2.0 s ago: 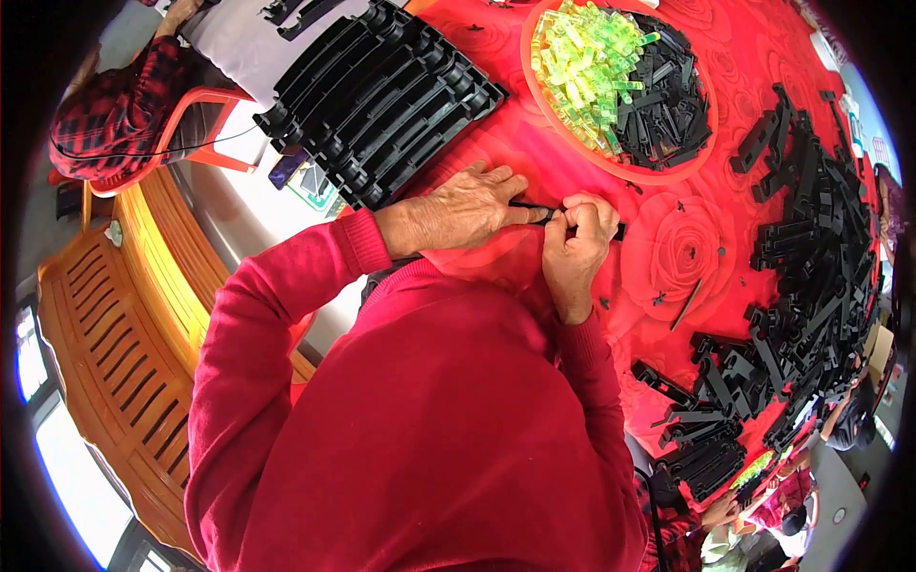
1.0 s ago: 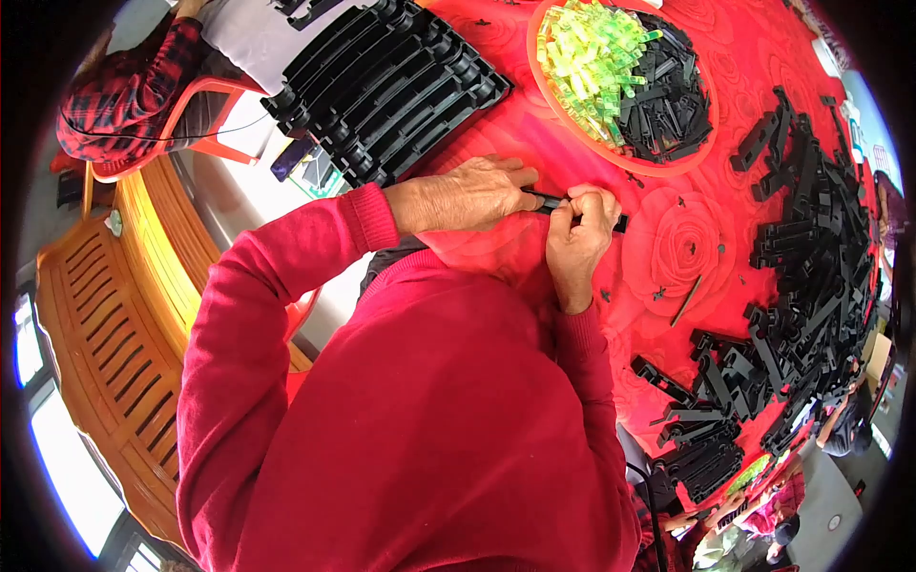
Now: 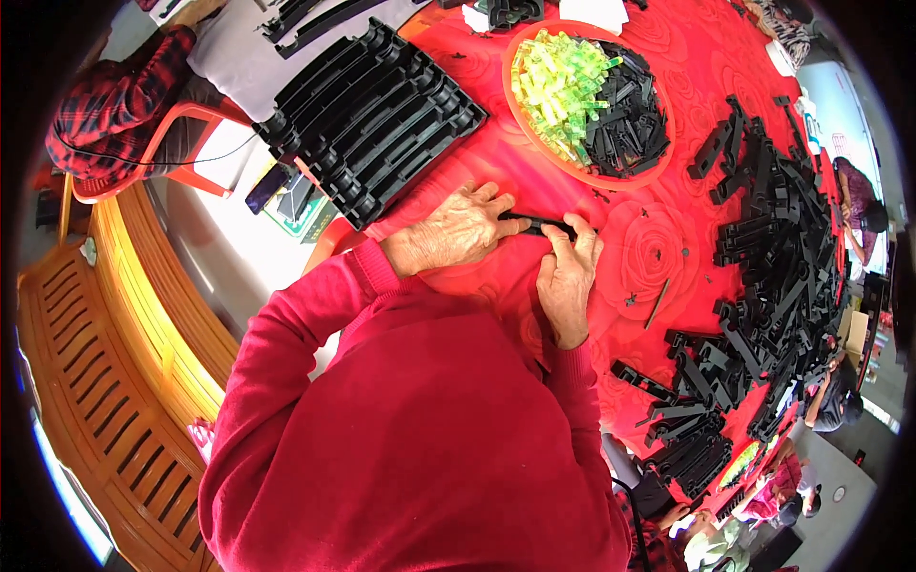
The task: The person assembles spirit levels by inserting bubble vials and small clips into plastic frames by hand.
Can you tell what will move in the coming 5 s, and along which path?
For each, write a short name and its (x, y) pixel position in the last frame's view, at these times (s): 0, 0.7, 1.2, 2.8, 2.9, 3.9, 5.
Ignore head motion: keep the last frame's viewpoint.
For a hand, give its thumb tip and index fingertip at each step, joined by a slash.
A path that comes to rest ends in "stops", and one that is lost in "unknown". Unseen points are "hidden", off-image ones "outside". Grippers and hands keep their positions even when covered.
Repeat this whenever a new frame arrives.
thin metal rod tool: (657, 303) (661, 295) (665, 289) hidden hidden hidden (660, 274)
left hand: (505, 240)/(526, 222) (486, 237)/(516, 223) (501, 247)/(524, 235) (503, 244)/(533, 233) (503, 244)/(532, 233) (504, 245)/(531, 233) (500, 243)/(508, 231)
right hand: (555, 256)/(549, 227) (643, 286)/(661, 279) (660, 291)/(662, 289) (556, 235)/(572, 239) (556, 236)/(573, 240) (556, 242)/(571, 246) (664, 277)/(669, 276)

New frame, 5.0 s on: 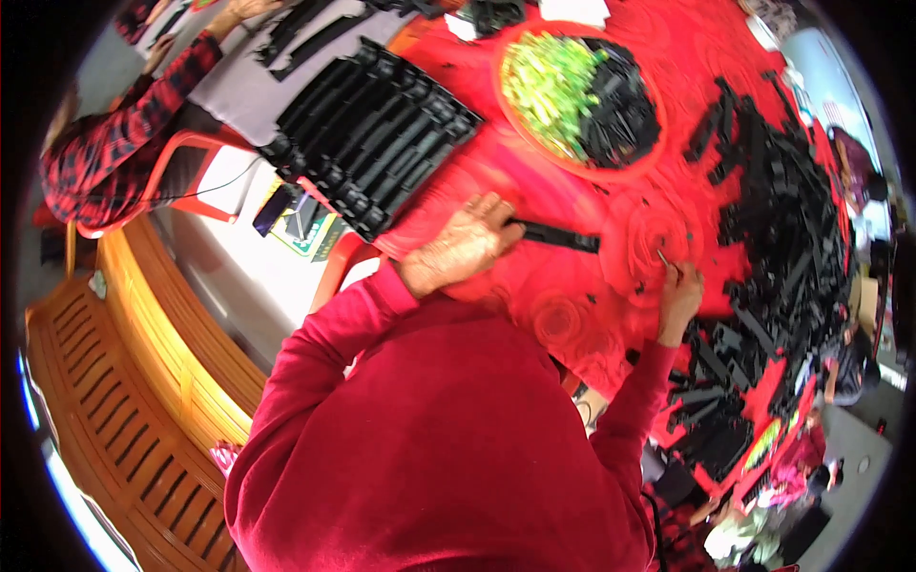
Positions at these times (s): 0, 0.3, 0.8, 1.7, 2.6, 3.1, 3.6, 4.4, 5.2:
black plastic level frame: (532, 232) (533, 247) (357, 154) (369, 140) hidden hidden hidden hidden hidden
left hand: (507, 246)/(514, 233) (508, 262)/(512, 247) (358, 166)/(350, 158) (350, 149)/(341, 136) (469, 256)/(471, 239) (464, 265)/(468, 246) (460, 253)/(463, 233) (498, 233)/(505, 205) (501, 233)/(509, 201)
right hand: (671, 266)/(676, 264) (651, 241)/(655, 233) (596, 238)/(597, 231) (574, 250)/(573, 246) (716, 228)/(739, 243) (731, 246)/(733, 249) (586, 270)/(579, 247) (606, 220)/(606, 201) (609, 154)/(611, 149)

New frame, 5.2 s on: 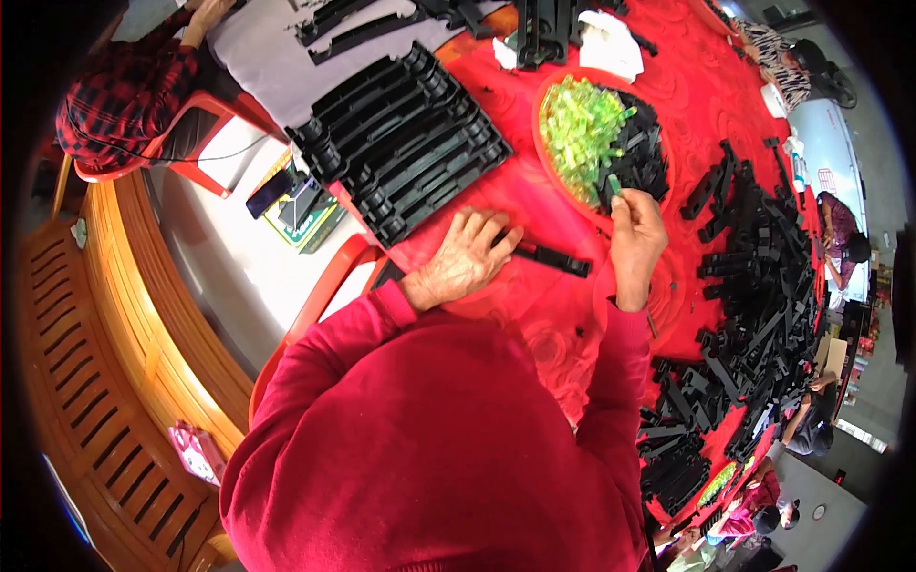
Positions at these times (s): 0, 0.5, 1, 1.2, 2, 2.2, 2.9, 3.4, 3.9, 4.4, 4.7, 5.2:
green bubble vial: (615, 186) (518, 287) (530, 253) (528, 250) (524, 250) (526, 249) (547, 253) (563, 268) (527, 260) stops
small black plastic clip: (607, 193) hidden hidden hidden hidden hidden (505, 236) (535, 220) stops
left hand: (504, 259)/(519, 230) (504, 295)/(505, 280) (491, 270)/(493, 242) (486, 267)/(491, 241) (488, 264)/(495, 243) (489, 264)/(494, 243) (501, 250)/(496, 241) (516, 225)/(522, 214) (467, 267)/(476, 251) stops
right hand: (617, 202)/(620, 197) (526, 297)/(532, 286) (541, 266)/(547, 261) (539, 261)/(544, 256) (538, 257)/(543, 256) (538, 257)/(543, 257) (560, 263)/(565, 265) (579, 279)/(582, 281) (538, 268)/(545, 268) (537, 265)/(545, 263) stops

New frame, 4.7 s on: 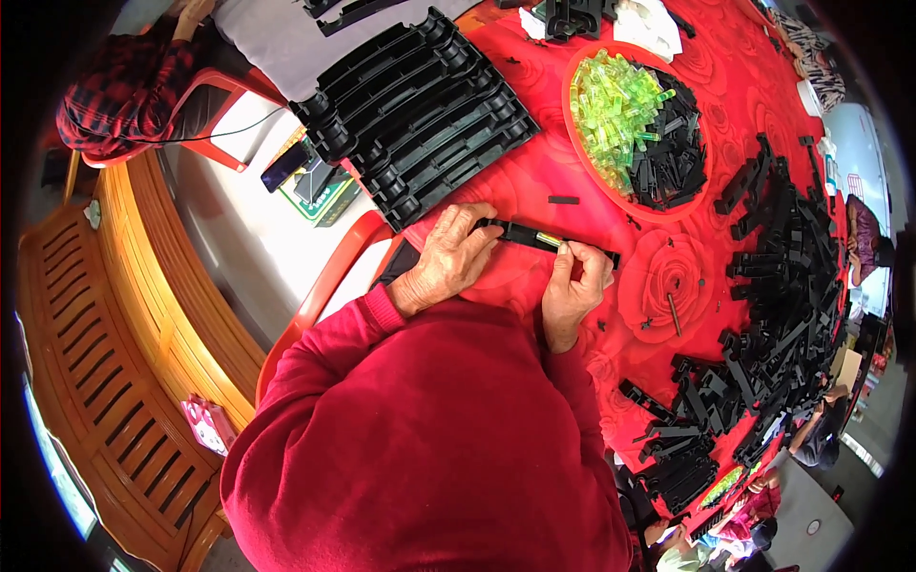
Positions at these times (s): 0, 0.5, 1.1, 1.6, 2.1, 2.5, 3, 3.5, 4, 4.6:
left hand: (488, 242)/(497, 228) (488, 243)/(498, 228) (512, 257)/(534, 235) (521, 258)/(531, 239) (519, 256)/(530, 239) (521, 255)/(533, 238) (522, 257)/(534, 239) (508, 244)/(525, 225) (514, 249)/(532, 205) (516, 250)/(531, 204)
right hand: (563, 248)/(570, 248) (560, 245)/(568, 245) (557, 252)/(565, 238) (553, 257)/(562, 240) (552, 261)/(556, 239) (549, 264)/(551, 239) (573, 264)/(573, 244) (593, 269)/(612, 241) (547, 261)/(571, 222) (552, 262)/(568, 223)

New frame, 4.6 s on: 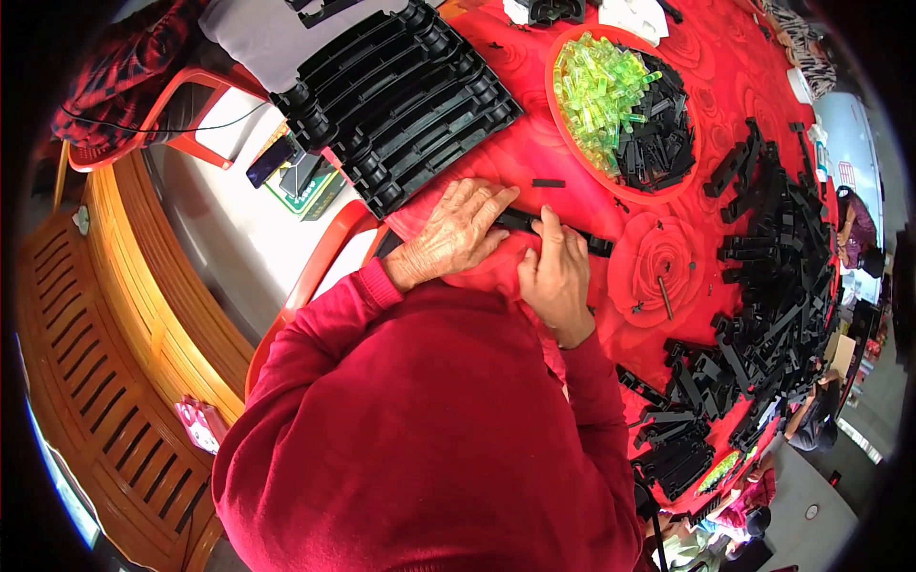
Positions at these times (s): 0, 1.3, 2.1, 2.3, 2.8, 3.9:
small black plastic clip: (548, 183) (524, 223) (538, 226) (565, 224) (554, 230) (543, 225)
left hand: (500, 235)/(515, 188) (513, 228)/(515, 222) (516, 226)/(519, 220) (512, 230)/(512, 211) (483, 230)/(493, 207) (485, 232)/(493, 211)
right hand: (538, 247)/(553, 206) (536, 234)/(536, 227) (548, 237)/(555, 236) (579, 232)/(585, 236) (571, 236)/(578, 236) (558, 230)/(566, 233)

